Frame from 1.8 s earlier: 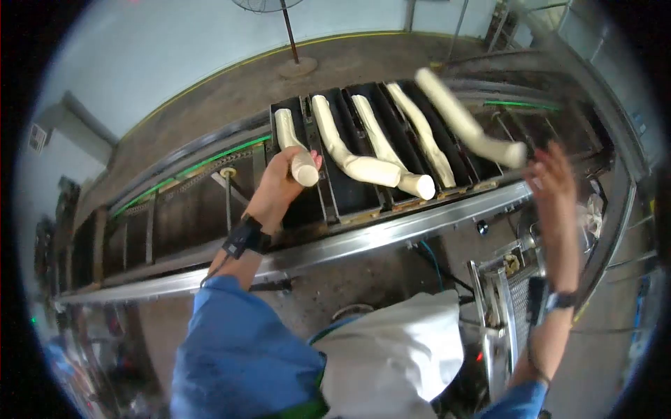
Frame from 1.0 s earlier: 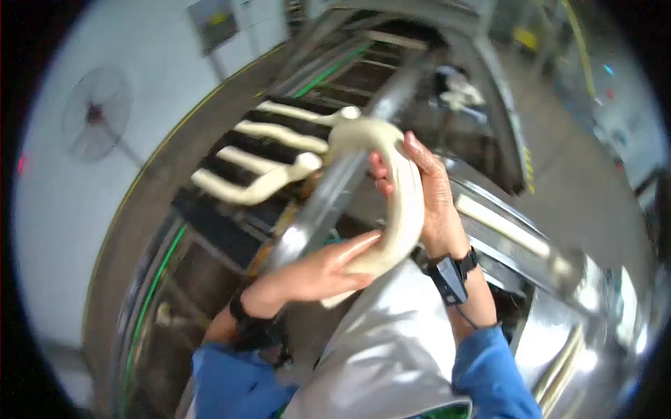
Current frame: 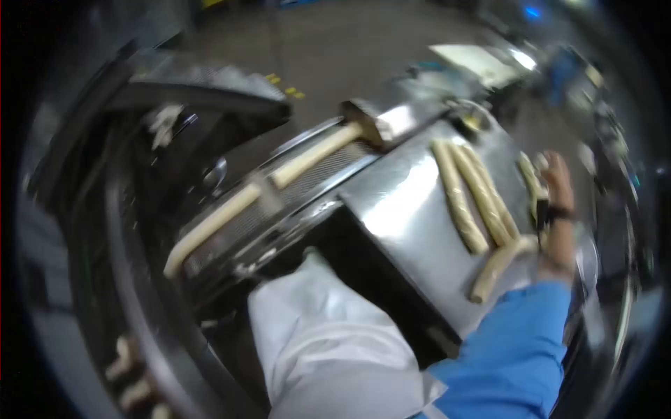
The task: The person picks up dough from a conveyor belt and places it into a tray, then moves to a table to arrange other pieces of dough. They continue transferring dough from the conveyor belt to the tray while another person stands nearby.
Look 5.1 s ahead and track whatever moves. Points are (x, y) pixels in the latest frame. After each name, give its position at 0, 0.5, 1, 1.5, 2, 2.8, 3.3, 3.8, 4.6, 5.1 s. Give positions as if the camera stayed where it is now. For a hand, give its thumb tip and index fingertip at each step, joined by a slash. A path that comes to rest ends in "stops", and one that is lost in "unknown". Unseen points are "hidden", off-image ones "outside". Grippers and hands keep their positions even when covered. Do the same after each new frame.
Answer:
dough log: (156, 414) outside outside outside outside outside outside outside (108, 400) (108, 400)
dough log: (143, 407) (143, 407) (143, 407) (143, 407) (143, 407) (143, 407) (146, 416) outside stops
dough log: (210, 226) (183, 259) hidden outside outside stops
dough log: (315, 155) (315, 155) (287, 164) (259, 175) (232, 185) (161, 191) hidden hidden hidden hidden
dough log: hidden hidden hidden hidden hidden hidden (184, 145) (211, 131) (163, 150) (191, 103)
left hand: outside/(147, 416) outside outside outside outside outside (139, 408)/(135, 411) outside (92, 373)/(95, 379) unknown
right hand: (527, 165)/(532, 145) (195, 253)/(187, 241) unknown

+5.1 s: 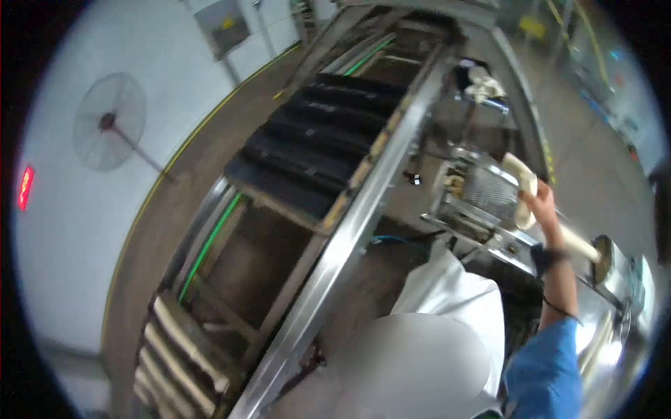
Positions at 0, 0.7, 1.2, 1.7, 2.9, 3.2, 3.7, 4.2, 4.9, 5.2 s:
dough log: (554, 271) (635, 301) (593, 344) (602, 331) (618, 341) (601, 337) (597, 336) (603, 328) (596, 329) (596, 327)
dough log: (578, 243) (578, 243) (574, 235) (553, 225) (599, 299) (579, 334) (580, 334) (585, 326) stops
dough log: hidden hidden (630, 270) (630, 270) (630, 270) (630, 270) (583, 232) (565, 228) (498, 50) (417, 85)

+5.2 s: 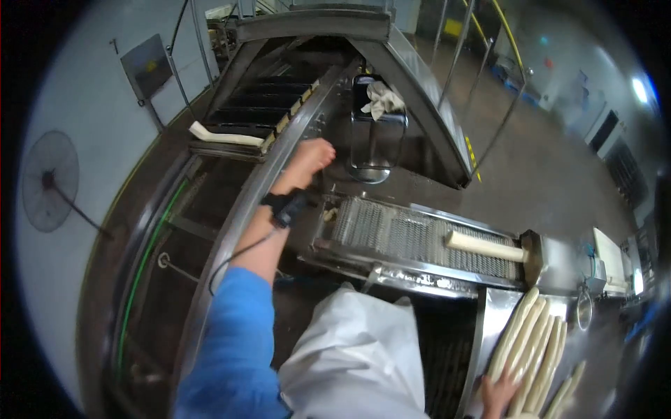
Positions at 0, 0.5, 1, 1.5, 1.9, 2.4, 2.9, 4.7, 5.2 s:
dough log: (533, 348) (545, 334) (545, 331) (532, 339) (495, 324) (279, 115) (216, 147) hidden hidden
dough log: (523, 340) (530, 332) (529, 329) (522, 332) (488, 331) (258, 110) (202, 171) hidden hidden
dough log: (511, 335) (509, 328) (506, 320) (505, 325) (486, 336) (237, 107) (182, 200) hidden hidden
dough log: (224, 137) (224, 137) (224, 137) (224, 137) (162, 238) (160, 263) (151, 260) hidden hidden
dough log: (485, 247) (475, 245) (463, 267) (219, 191) (149, 239) (149, 239) (159, 221) hidden hidden
dough log: hidden hidden (505, 248) (505, 248) (505, 248) (505, 248) (481, 217) (512, 284) (512, 284)
dough log: (539, 361) (539, 361) (539, 361) (539, 361) hidden hidden hidden hidden (539, 276)
dough log: (548, 363) (548, 363) (548, 363) (548, 363) hidden hidden hidden hidden (553, 270)
dough log: (557, 363) (557, 363) (557, 363) hidden hidden hidden hidden hidden (551, 295)
dough log: outside outside outside outside outside outside outside outside (532, 360)
left hand: (329, 152)/(333, 154) (443, 248)/(445, 230) (433, 266)/(428, 262) (230, 186)/(234, 176) (178, 221)/(163, 235) (166, 249)/(160, 251) (169, 214)/(158, 218) unknown
right hand: (485, 384)/(510, 363) (489, 375)/(511, 355) (490, 366)/(508, 353) (491, 362)/(509, 347) (508, 308)/(502, 297) (306, 50)/(302, 54) (420, 211)/(424, 191) unknown

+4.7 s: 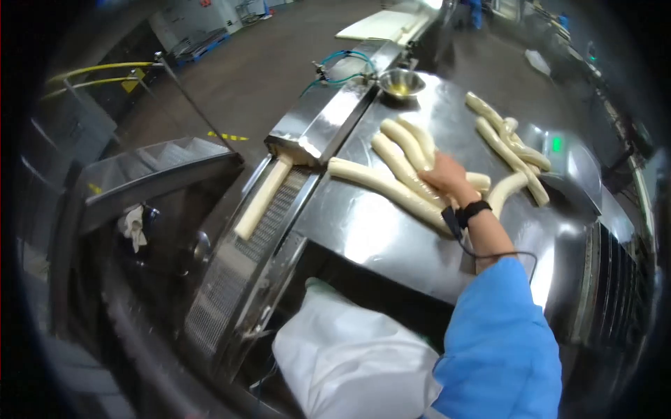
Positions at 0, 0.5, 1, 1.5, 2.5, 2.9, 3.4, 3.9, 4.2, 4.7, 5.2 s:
dough log: (390, 192) (390, 192) (390, 192) (390, 192) (378, 213) (367, 230) (367, 230) (370, 205) (378, 206) (370, 214) (362, 227)
dough log: (263, 198) (263, 198) (263, 198) (213, 267) (206, 332) (210, 347) (352, 247) (363, 212) (379, 216) (374, 212) (385, 224)
dough log: hidden hidden hidden (212, 264) (212, 264) (212, 264) (212, 264) (227, 262) (225, 267) (226, 307) (213, 323)
dough log: hidden (405, 191) (405, 191) (370, 202) (375, 214) (373, 219) stops
dough log: hidden (409, 171) (409, 171) (372, 189) (394, 193) stops
dough log: hidden (432, 166) (432, 166) (386, 171) (410, 179) stops
dough log: (504, 189) (490, 208) (426, 152) (415, 173) (432, 161) stops

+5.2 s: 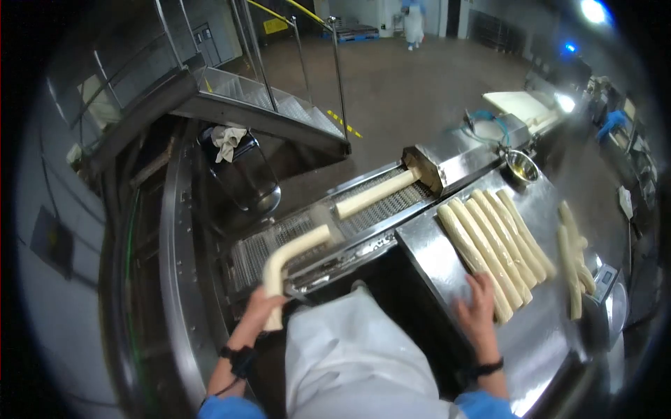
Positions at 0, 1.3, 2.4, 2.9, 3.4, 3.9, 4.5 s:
dough log: (485, 251) (485, 251) (485, 251) (485, 251) (485, 251) (485, 251) (467, 260)
dough log: (474, 262) (465, 246) (468, 249) (472, 257) (472, 257) (469, 249) (464, 259)
dough log: (281, 258) (452, 250) (455, 256) (459, 266) (459, 266) (456, 259) (449, 262)
dough log: (376, 193) (332, 220) (285, 255) (395, 271) (550, 304) (552, 325) (552, 325)
dough log: hidden (367, 194) (367, 194) (367, 194) (348, 206) (331, 217) (270, 273)
left hand: (284, 299)/(281, 290) (316, 249)/(309, 233) (254, 286)/(246, 276) (397, 316)/(402, 290) (320, 243)/(312, 221) (306, 251)/(301, 235) (271, 261)/(279, 267)
right hand: (461, 300)/(469, 277) (468, 305)/(494, 270) (474, 307)/(496, 274) (409, 253)/(381, 254) (539, 313)/(549, 304) (488, 300)/(512, 281) (474, 311)/(474, 277)

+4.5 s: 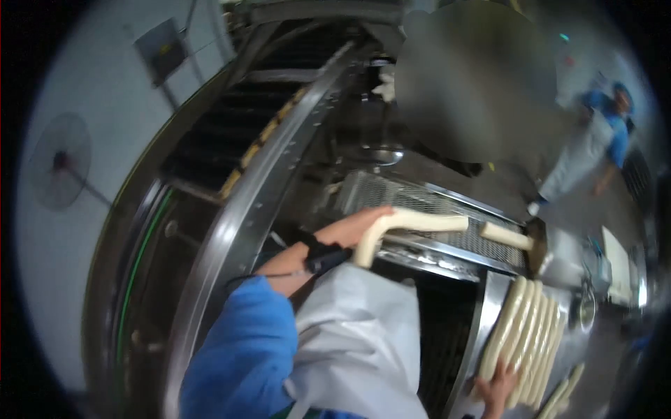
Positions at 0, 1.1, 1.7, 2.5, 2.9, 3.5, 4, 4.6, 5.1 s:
dough log: (521, 340) (485, 262) (167, 166) (167, 166) (169, 172) (142, 211) (142, 211) (142, 211) hidden
dough log: (512, 337) (473, 258) (169, 197) (169, 197) (169, 197) (154, 237) (140, 269) hidden hidden
dough log: (501, 330) (466, 240) (170, 212) (178, 222) (159, 241) (159, 241) (159, 241) hidden hidden
dough log: (396, 220) (140, 222) (131, 230) (106, 246) (106, 246) (106, 246) hidden hidden hidden
dough log: (506, 237) (506, 237) (480, 211) (313, 95) (173, 176) stops
dough log: hidden hidden hidden hidden (518, 221) (491, 217) (484, 210) (527, 323) (530, 335)
left hand: (389, 209)/(389, 219) (175, 220)/(176, 214) (188, 220)/(173, 232) (199, 225)/(170, 214) (190, 194)/(169, 185) (155, 209)/(151, 208) (167, 286)/(154, 269) (166, 283)/(152, 271) (166, 282)/(159, 278)
right hand: (477, 382)/(501, 357) (471, 248)/(472, 232) (295, 151)/(289, 128) (363, 71)/(367, 62) (422, 105)/(419, 97) (442, 201)/(448, 191) (445, 201)/(447, 192) (520, 359)/(529, 356) (552, 200)/(545, 194)

